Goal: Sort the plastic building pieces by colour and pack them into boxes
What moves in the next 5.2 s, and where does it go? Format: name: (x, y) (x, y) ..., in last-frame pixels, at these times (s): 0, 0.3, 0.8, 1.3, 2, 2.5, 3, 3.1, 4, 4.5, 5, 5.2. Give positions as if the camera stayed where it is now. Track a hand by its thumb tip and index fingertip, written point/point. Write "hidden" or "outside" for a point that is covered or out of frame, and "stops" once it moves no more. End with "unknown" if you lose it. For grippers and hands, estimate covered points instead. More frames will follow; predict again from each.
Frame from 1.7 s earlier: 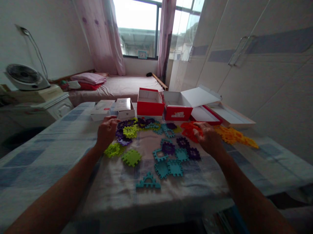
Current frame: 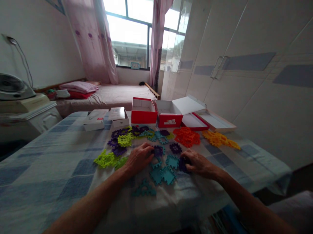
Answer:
purple square piece: (183, 164) (186, 154) (177, 147) (177, 146) (185, 144) (219, 155) (225, 156) (225, 156) (238, 156) (231, 158) stops
purple square piece: (176, 148) (176, 148) (175, 148) (177, 149) (182, 146) (218, 156) (226, 161) (226, 161) (226, 161) (223, 163) (236, 164) (231, 159)
purple gear piece: (158, 151) (158, 151) (158, 151) (158, 150) (181, 142) (217, 154) (223, 157) (223, 157) (223, 157) (219, 160) (231, 159) (228, 157)
left hand: (152, 155)/(154, 151) (153, 156)/(155, 152) (152, 155)/(155, 151) (151, 155)/(156, 150) (150, 149)/(153, 142) (134, 137)/(136, 132) (133, 139)/(134, 138) stops
right hand: (188, 166)/(182, 161) (187, 152)/(182, 148) (177, 148)/(174, 144) (178, 148)/(176, 143) (183, 144)/(179, 134) (222, 153)/(218, 150) (178, 143)/(176, 137) (197, 149)/(199, 141) (231, 158)/(232, 150) (217, 169)/(219, 159) (231, 168)/(237, 160) (250, 164)/(242, 160)

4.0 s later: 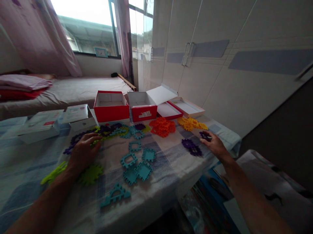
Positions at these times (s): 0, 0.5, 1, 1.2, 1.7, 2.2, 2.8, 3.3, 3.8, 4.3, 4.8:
purple square piece: (193, 149) (192, 146) (204, 143) (200, 139) (200, 139) (200, 139) hidden hidden hidden hidden hidden
purple gear piece: (190, 146) (189, 144) (200, 140) (198, 138) (198, 138) (198, 138) hidden hidden hidden hidden hidden
small purple piece: (140, 127) (140, 127) (140, 127) (140, 127) (140, 127) (139, 126) (193, 136) hidden hidden hidden hidden
left hand: (100, 141)/(102, 140) (100, 142)/(102, 140) (101, 142)/(102, 140) (101, 142)/(102, 140) (101, 142)/(104, 140) (100, 142)/(104, 140) (102, 142)/(104, 140) (76, 134)/(79, 130) (69, 141)/(74, 139) stops
right hand: (200, 138)/(201, 132) (189, 151)/(191, 142) (200, 148)/(205, 139) (213, 141)/(208, 138) (152, 129)/(152, 126) (139, 127)/(141, 121) (190, 137)/(195, 131) (155, 128)/(153, 122) (117, 131)/(118, 132) (113, 129)/(119, 125) (110, 123)/(114, 126)

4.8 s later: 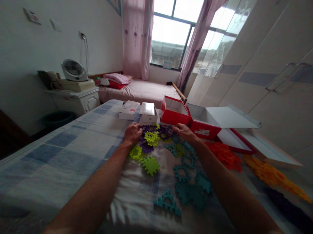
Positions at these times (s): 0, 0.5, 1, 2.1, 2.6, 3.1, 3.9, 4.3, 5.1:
purple lattice piece: (171, 131) (166, 137) (183, 138) (263, 193) (263, 193) (263, 193) (263, 193) hidden hidden
purple toothed piece: (163, 131) (163, 131) (163, 131) (163, 131) (163, 131) (168, 130) (179, 128) (231, 144) hidden
left hand: (141, 129)/(142, 127) (141, 129)/(142, 128) (141, 129)/(142, 128) (141, 129)/(142, 128) (141, 129)/(142, 127) (141, 129)/(143, 127) (136, 126)/(138, 124) (136, 127)/(138, 125) (134, 126)/(136, 123)
right hand: (172, 128)/(172, 132) (168, 139)/(168, 134) (188, 138)/(184, 136) (172, 133)/(166, 127) (169, 137)/(166, 133) unknown

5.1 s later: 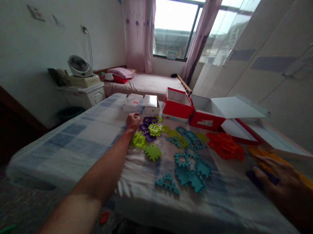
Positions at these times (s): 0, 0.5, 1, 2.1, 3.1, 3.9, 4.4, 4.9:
lime green lattice piece: (156, 129) (155, 130) hidden (162, 134) stops
bunch of purple pieces: (149, 135) (149, 135) (149, 133) (157, 124) (279, 187) hidden hidden hidden
right hand: (256, 170)/(255, 153) (155, 137)/(152, 133) (151, 141)/(149, 137) (160, 126)/(159, 121) (305, 202)/(298, 191) (247, 158)/(245, 150) (152, 122)/(156, 118) (152, 120)/(152, 117)

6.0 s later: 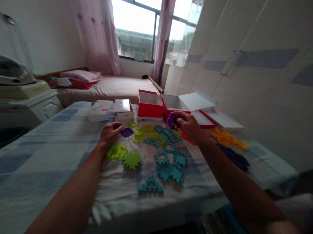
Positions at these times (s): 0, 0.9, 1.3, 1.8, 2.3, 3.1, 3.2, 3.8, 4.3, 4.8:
purple open-frame piece: (174, 122) (219, 157) hidden hidden hidden hidden hidden hidden hidden hidden
solid purple square piece: (127, 133) (127, 133) (128, 133) (133, 132) (210, 141) hidden hidden hidden hidden hidden
left hand: (124, 128)/(122, 125) (126, 130)/(123, 126) (127, 131)/(125, 125) (134, 129)/(133, 124) (125, 124)/(123, 122) (129, 125)/(127, 125) (128, 125)/(126, 125) (114, 124)/(115, 121) (116, 126)/(117, 123) (118, 127)/(119, 125)
right hand: (178, 121)/(171, 114) (226, 154)/(221, 148) (197, 151)/(193, 145) (140, 135)/(132, 129) (217, 141)/(212, 135) (247, 158)/(245, 153) (245, 157)/(243, 153) (244, 157)/(243, 154) (226, 145)/(222, 137) (168, 139)/(168, 133)

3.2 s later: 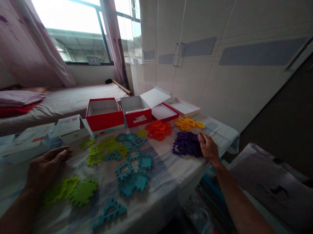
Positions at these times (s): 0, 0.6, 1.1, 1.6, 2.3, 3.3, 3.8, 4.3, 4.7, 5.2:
solid lime green piece: (142, 133) (142, 133) (142, 133) (142, 133) (139, 133) (109, 164) (112, 170) stops
teal toothed piece: hidden (134, 142) (134, 142) (134, 142) (134, 142) (134, 142) (134, 142) (127, 138) (131, 125) hidden
left hand: (70, 151)/(71, 150) (51, 155)/(54, 151) (58, 155)/(62, 151) (62, 155)/(66, 151) stops
right hand: (200, 136)/(199, 132) (200, 136)/(200, 132) (177, 133)/(175, 126) (129, 146)/(130, 139) (141, 135)/(138, 135) (119, 147)/(115, 139) (132, 147)/(129, 139) (128, 142)/(125, 135) (135, 127)/(133, 126) (128, 143)/(127, 138)

